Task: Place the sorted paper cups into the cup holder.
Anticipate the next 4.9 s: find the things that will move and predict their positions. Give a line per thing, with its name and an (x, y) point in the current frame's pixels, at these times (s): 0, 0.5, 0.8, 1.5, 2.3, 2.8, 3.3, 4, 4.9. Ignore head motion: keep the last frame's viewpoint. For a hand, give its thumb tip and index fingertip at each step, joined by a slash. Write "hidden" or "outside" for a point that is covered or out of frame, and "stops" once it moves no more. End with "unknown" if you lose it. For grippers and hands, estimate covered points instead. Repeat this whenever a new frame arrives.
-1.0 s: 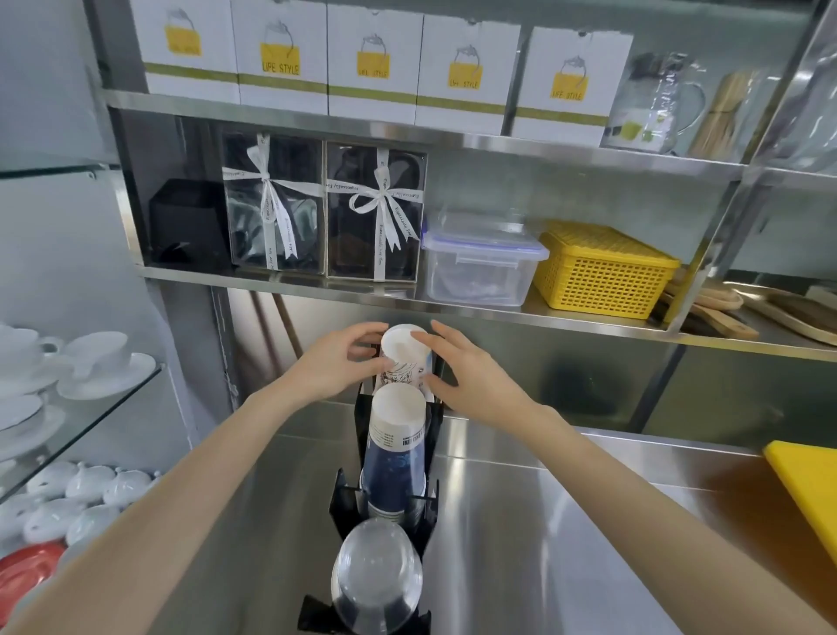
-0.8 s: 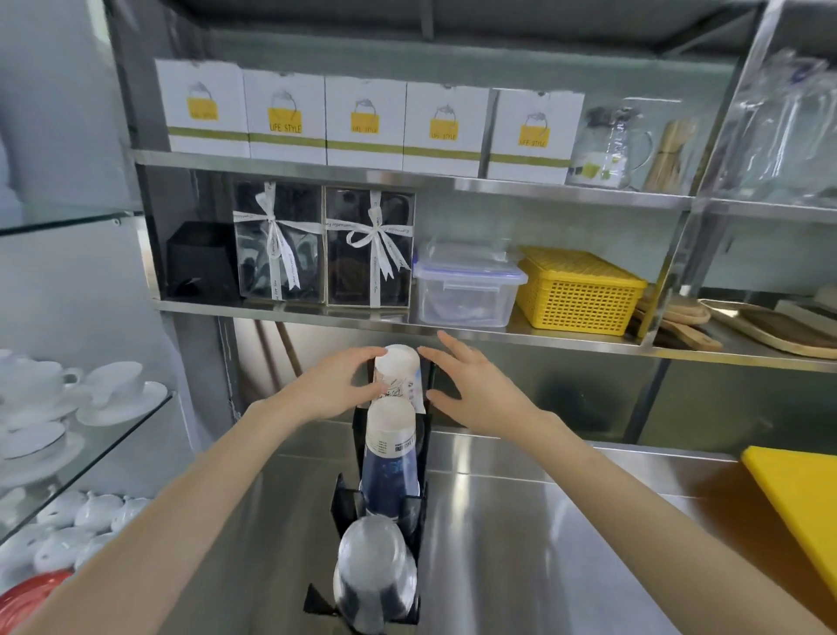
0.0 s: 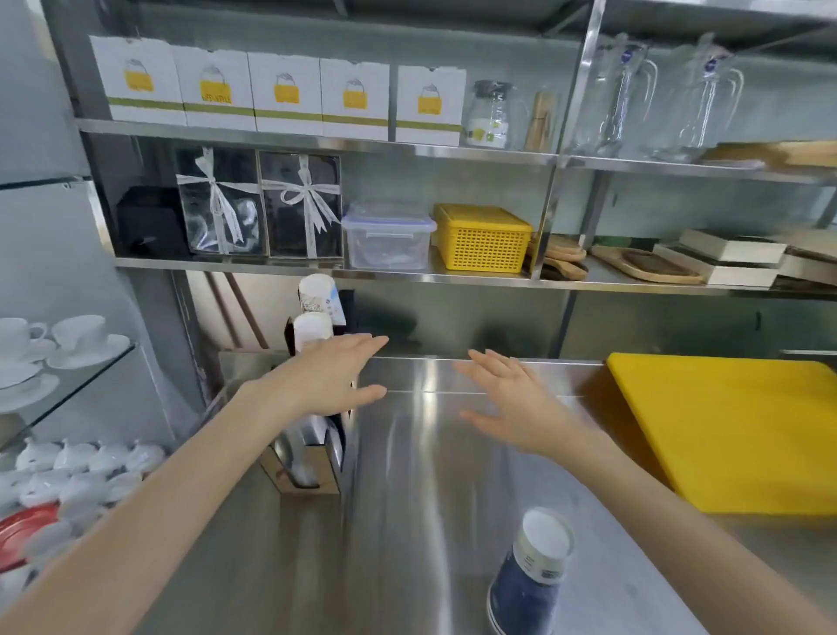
stack of blue and white paper cups: (528, 576) (528, 576) (528, 576) (532, 573) (490, 484) (389, 415) (326, 333) (312, 291) (306, 351)
left hand: (388, 386)/(391, 330) (492, 550)/(476, 464) (537, 616)/(499, 516) outside/(501, 563) (481, 539)/(447, 486) (383, 470)/(353, 405) (312, 376)/(293, 326) (309, 326)/(297, 294) (295, 359)/(291, 332)
right hand: (458, 404)/(451, 353) (538, 551)/(529, 476) (549, 594)/(565, 497) (535, 607)/(544, 533) (485, 515)/(497, 457) (378, 447)/(399, 381) (307, 353)/(334, 298) (300, 301)/(322, 264) (303, 370)/(318, 327)

